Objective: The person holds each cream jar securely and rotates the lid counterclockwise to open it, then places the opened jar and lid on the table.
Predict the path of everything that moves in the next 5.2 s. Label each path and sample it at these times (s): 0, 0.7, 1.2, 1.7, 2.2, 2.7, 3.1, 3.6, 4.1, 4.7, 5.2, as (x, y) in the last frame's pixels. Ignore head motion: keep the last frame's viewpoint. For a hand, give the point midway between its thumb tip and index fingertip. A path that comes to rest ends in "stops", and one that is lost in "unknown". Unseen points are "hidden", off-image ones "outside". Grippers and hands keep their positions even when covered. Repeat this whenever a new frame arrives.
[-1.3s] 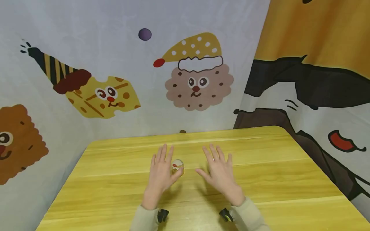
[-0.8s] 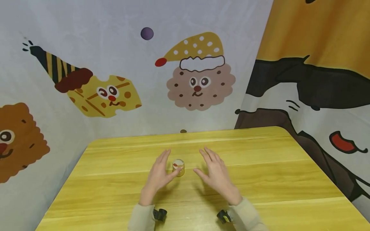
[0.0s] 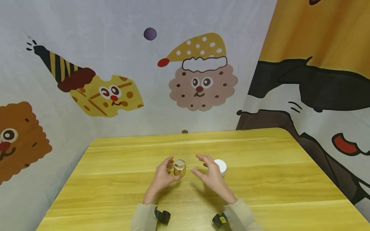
gold cream jar: (180, 170) (180, 170) (180, 170) (180, 169) (179, 169) (182, 164) (186, 160) (191, 155) (195, 155) stops
gold lid with white lining: (180, 164) (180, 164) (180, 164) (180, 164) (179, 163) (182, 158) (186, 154) (192, 149) (196, 148) (198, 148) (199, 149)
left hand: (178, 168) (180, 170) (181, 170) (181, 171) (181, 170) (183, 166) (187, 161) (193, 156) (197, 156) (198, 156) (200, 157)
right hand: (195, 164) (192, 164) (192, 164) (192, 164) (193, 164) (194, 160) (196, 155) (199, 151) stops

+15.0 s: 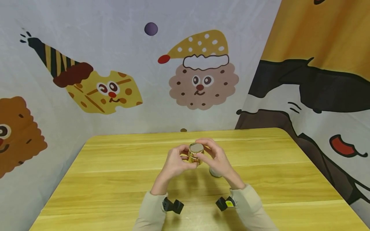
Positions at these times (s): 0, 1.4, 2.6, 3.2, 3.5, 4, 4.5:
gold cream jar: (195, 157) (194, 157) (190, 155) (185, 155) (183, 155) stops
gold lid with white lining: (196, 148) (195, 148) (203, 145) (210, 146) (215, 147) (223, 149) (232, 151)
left hand: (197, 159) (197, 159) (192, 158) (187, 158) (184, 158) stops
right hand: (198, 149) (198, 148) (206, 145) (213, 146) (219, 148) (227, 150) (234, 151)

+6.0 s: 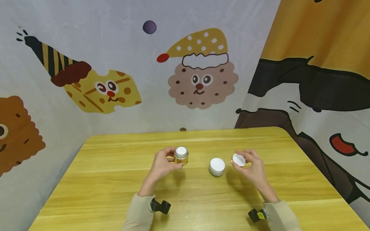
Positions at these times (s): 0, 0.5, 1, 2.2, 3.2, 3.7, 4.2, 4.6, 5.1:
gold cream jar: (181, 155) (181, 155) (180, 155) (180, 155) (178, 160) (177, 165) (176, 169) stops
gold lid with white lining: (239, 160) (238, 164) (237, 169) (236, 175) stops
right hand: (236, 159) (236, 164) (234, 169) (233, 177) stops

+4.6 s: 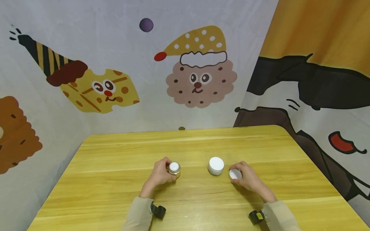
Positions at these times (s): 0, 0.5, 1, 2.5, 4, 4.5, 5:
left hand: (175, 173) (175, 173) (176, 173) (207, 164) (217, 168) (216, 169) (213, 165)

